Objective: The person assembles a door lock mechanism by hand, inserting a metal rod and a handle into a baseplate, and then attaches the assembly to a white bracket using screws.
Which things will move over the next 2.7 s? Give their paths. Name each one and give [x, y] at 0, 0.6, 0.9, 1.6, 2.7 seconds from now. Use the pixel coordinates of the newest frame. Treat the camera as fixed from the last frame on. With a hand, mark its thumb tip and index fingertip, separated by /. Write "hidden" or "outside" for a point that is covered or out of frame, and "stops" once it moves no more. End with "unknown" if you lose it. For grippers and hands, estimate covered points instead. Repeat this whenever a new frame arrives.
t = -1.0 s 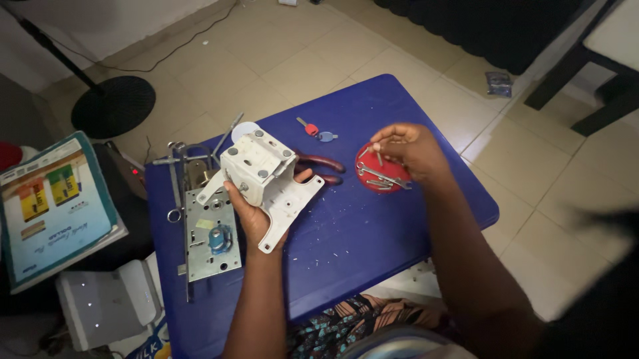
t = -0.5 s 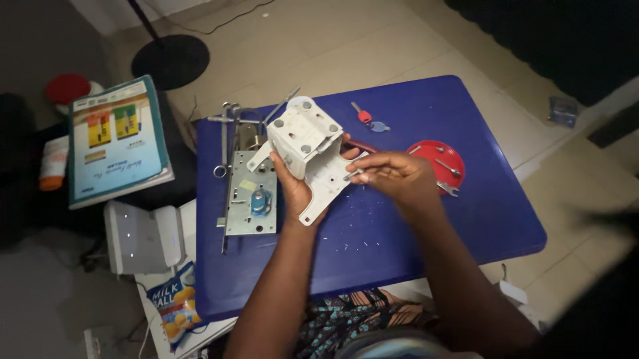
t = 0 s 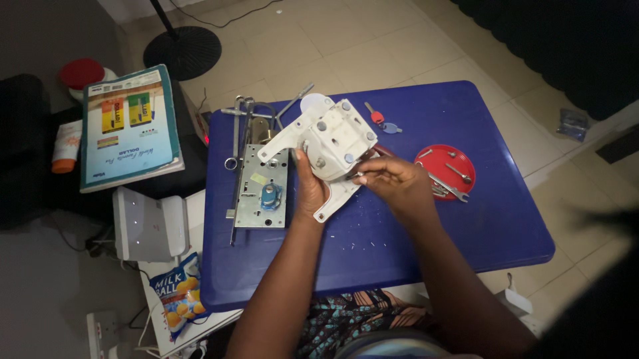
white metal bracket: [329, 148] [332, 148] [341, 148] [330, 143] [314, 143]
left hand: [295, 154]/[318, 129] [304, 148]/[330, 131] [316, 147]/[337, 136] [309, 161]/[325, 135] [291, 148]/[306, 129]
right hand: [364, 180]/[361, 167] [365, 179]/[366, 168] [359, 183]/[361, 174] [368, 174]/[363, 164] [342, 167]/[345, 157]

